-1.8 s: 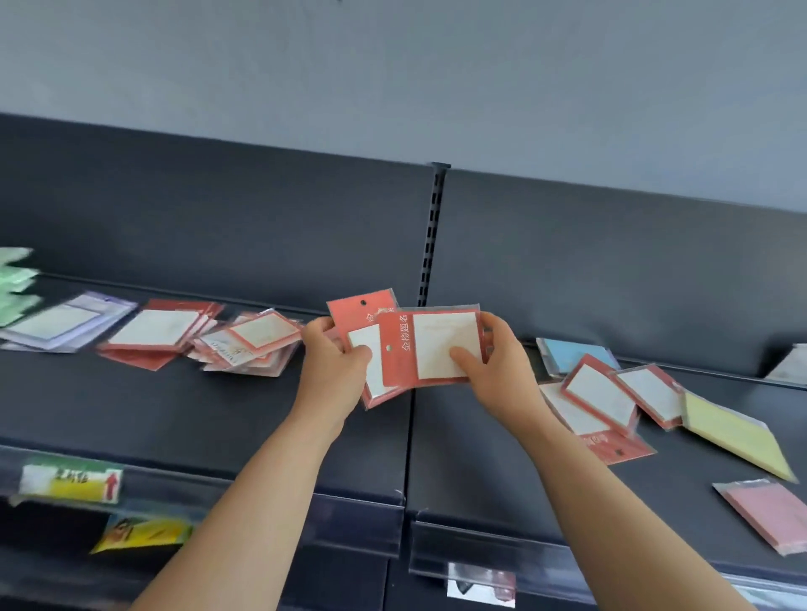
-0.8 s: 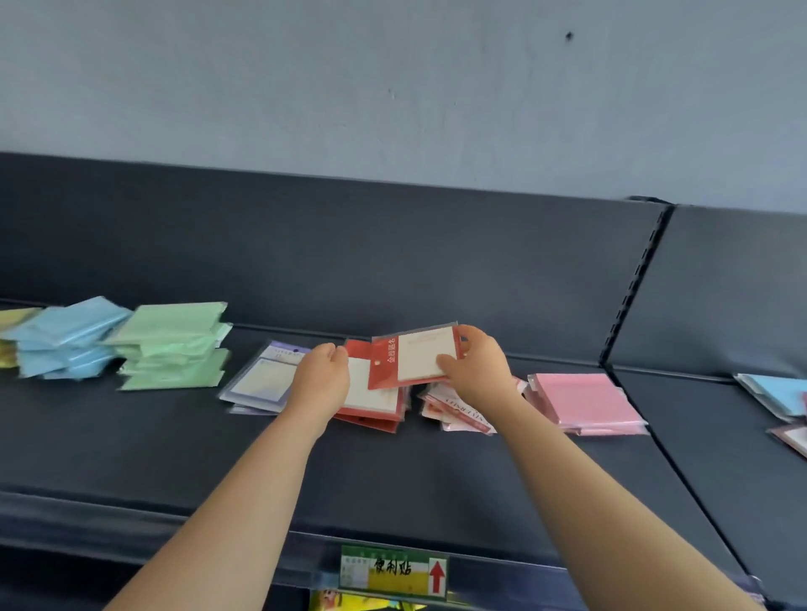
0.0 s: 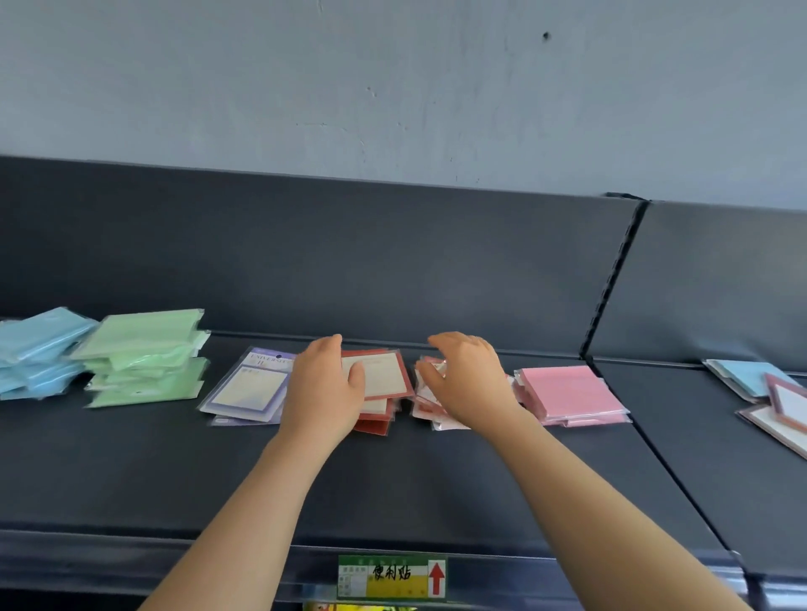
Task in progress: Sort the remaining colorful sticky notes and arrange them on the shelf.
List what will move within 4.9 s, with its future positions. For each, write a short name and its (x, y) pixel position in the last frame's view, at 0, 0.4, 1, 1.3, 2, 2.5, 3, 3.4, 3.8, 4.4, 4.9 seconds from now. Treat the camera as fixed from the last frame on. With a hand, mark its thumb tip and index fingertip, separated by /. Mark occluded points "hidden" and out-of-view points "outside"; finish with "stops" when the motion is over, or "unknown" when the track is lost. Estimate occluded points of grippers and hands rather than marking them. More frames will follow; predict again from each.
red-bordered white note pack: (792, 403) (792, 403) (792, 403) (779, 415) (784, 419) (767, 411) (783, 380) (701, 364) (508, 368) (355, 374) (332, 383)
red-bordered white note pack: outside outside outside outside outside outside outside (739, 377) (562, 362) (419, 354) (374, 366)
left hand: (353, 357)/(334, 330) (520, 367)/(513, 347) (769, 422)/(745, 416) (790, 412)/(742, 405) outside/(753, 411) (802, 405)/(746, 403) outside/(782, 392) (701, 383)/(696, 376) (482, 374)/(481, 361) (318, 371)/(332, 369) (304, 364)/(304, 354)
right hand: (423, 356)/(432, 342) (571, 376)/(572, 376) outside outside outside outside outside (768, 406)/(780, 356) (594, 381)/(600, 332) (436, 359)/(441, 329) (384, 364)/(399, 366)

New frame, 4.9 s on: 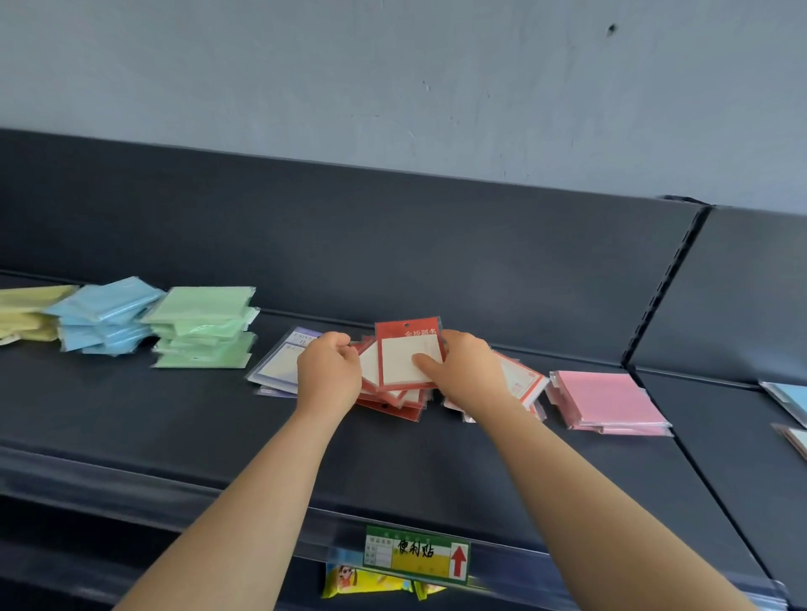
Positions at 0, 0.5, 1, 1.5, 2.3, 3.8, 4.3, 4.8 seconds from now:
red-bordered white note pack: (796, 440) (796, 440) (796, 440) (796, 440) outside (615, 394) (418, 347) (406, 356)
yellow sticky note pack: outside outside outside outside outside (707, 384) (527, 338) (487, 338)
left hand: (344, 346)/(345, 336) (387, 340)/(381, 324) (610, 384)/(599, 369) outside/(760, 436) outside/(775, 430) (604, 385)/(602, 373) (387, 337)/(389, 317) (371, 343)/(372, 348)
right hand: (420, 353)/(434, 356) (472, 363)/(480, 351) (686, 424)/(690, 420) outside outside (789, 407)/(781, 382) (578, 354)/(580, 304) (518, 346)/(525, 302)

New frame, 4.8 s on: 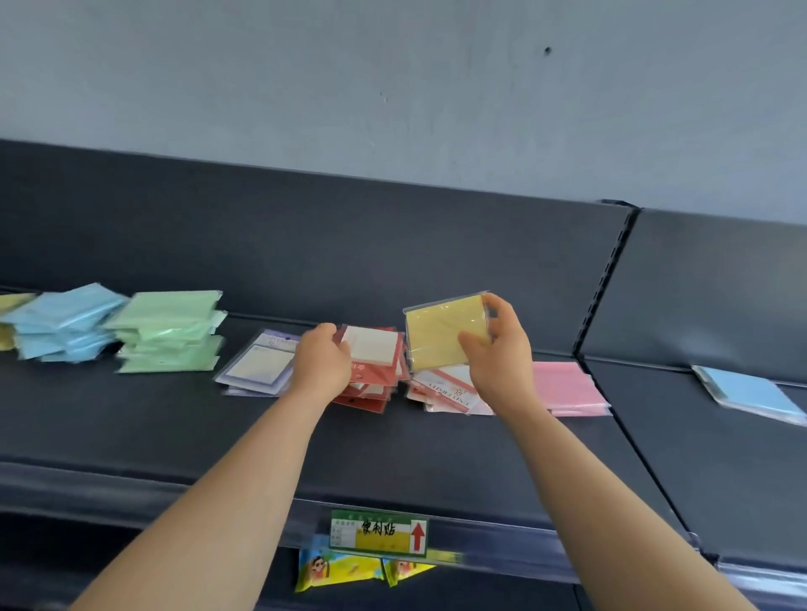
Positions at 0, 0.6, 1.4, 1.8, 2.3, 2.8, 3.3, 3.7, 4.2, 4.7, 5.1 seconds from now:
yellow sticky note pack: (446, 333) (297, 310) outside outside outside stops
blue sticky note pack: (749, 391) (749, 391) (749, 391) (749, 391) (749, 391) (749, 391) (749, 391) (749, 391) (749, 391) (749, 391) (686, 411)
left hand: (337, 341)/(338, 346) (252, 330)/(253, 306) outside outside outside (152, 326)/(171, 324) (445, 411)/(451, 410) (576, 402)/(569, 413) (671, 391)/(657, 387) (696, 390)/(675, 380) (700, 404)/(667, 380)
right hand: (471, 338)/(476, 297) (316, 305)/(331, 271) outside/(0, 289) outside (20, 292)/(42, 288) (226, 348)/(241, 350) (521, 444)/(526, 434) (667, 451)/(670, 473) (774, 432)/(765, 436) (783, 418)/(757, 410) (801, 419)/(762, 404)

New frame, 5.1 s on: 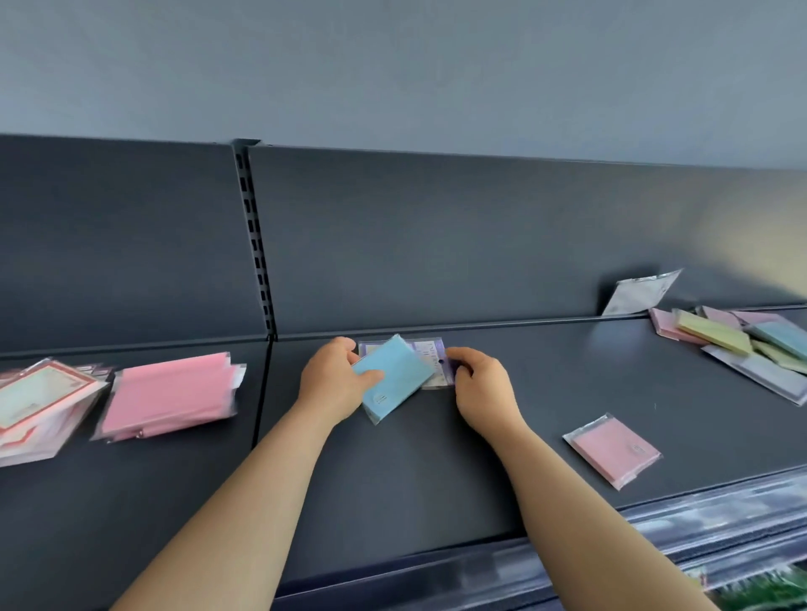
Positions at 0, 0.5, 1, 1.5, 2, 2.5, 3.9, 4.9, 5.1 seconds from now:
blue sticky note pack: (392, 375) (375, 367) (318, 344) outside outside outside outside outside outside
purple-bordered note pack: (425, 362) (416, 360) (360, 323) (114, 320) outside outside outside stops
left hand: (376, 371)/(355, 349) (345, 368)/(348, 354) (289, 348)/(279, 342) outside outside outside outside outside outside
right hand: (465, 367)/(440, 357) (444, 366)/(432, 346) (375, 342)/(361, 329) (97, 350)/(120, 318) outside outside outside outside outside

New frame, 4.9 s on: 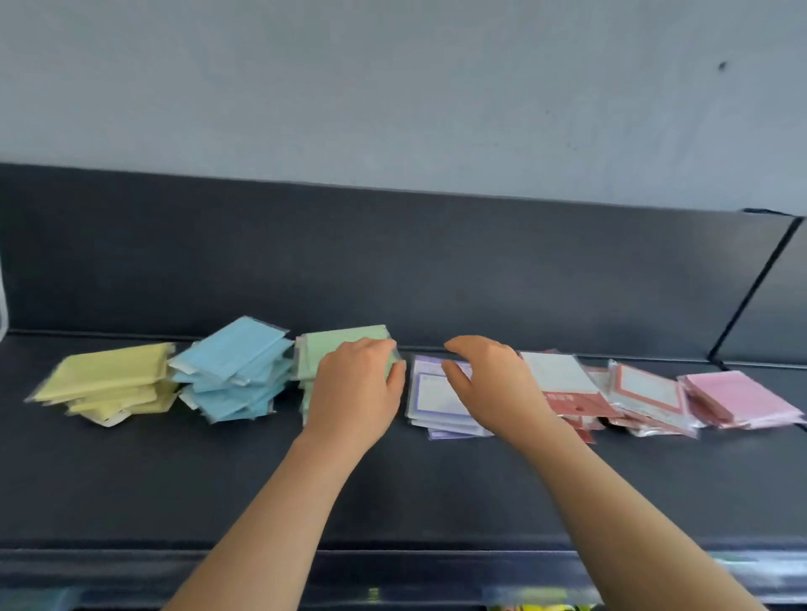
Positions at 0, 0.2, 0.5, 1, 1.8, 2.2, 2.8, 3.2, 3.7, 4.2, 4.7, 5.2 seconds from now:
left hand: (397, 356)/(390, 352) (508, 372)/(498, 360) (697, 400)/(676, 393) outside outside outside outside outside outside outside outside outside
right hand: (450, 355)/(445, 336) (552, 383)/(548, 381) (750, 427)/(732, 415) outside outside outside outside outside outside outside outside outside

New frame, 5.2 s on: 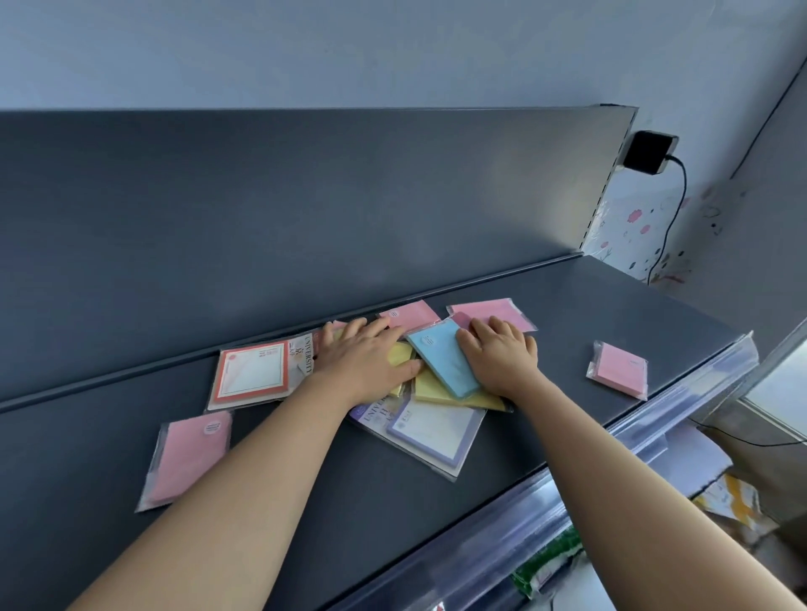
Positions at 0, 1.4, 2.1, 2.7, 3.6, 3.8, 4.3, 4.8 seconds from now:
pink sticky note pack: (187, 457) (109, 521) outside outside outside outside outside outside
orange-bordered white note pack: (261, 372) (67, 455) outside hidden hidden hidden hidden hidden
thick yellow sticky note pack: (398, 357) (271, 423) outside outside outside outside outside outside
yellow sticky note pack: (455, 393) (349, 464) outside outside stops
blue sticky note pack: (445, 355) (310, 426) outside outside stops
purple-bordered note pack: (422, 428) (332, 492) outside outside stops
pink sticky note pack: (335, 330) (232, 385) outside outside outside outside outside outside
small pink sticky note pack: (410, 316) (302, 355) outside outside stops
large pink sticky note pack: (492, 314) (382, 343) (99, 417) (92, 420) stops
small pink sticky note pack: (619, 369) (452, 370) (166, 459) (151, 468) stops
red-bordered white note pack: (463, 321) (357, 389) (18, 483) (82, 462) stops
left hand: (421, 355)/(407, 319) (308, 432)/(281, 376) outside outside outside outside outside outside
right hand: (464, 331)/(468, 332) (336, 403)/(370, 353) outside/(81, 435) outside outside outside outside outside

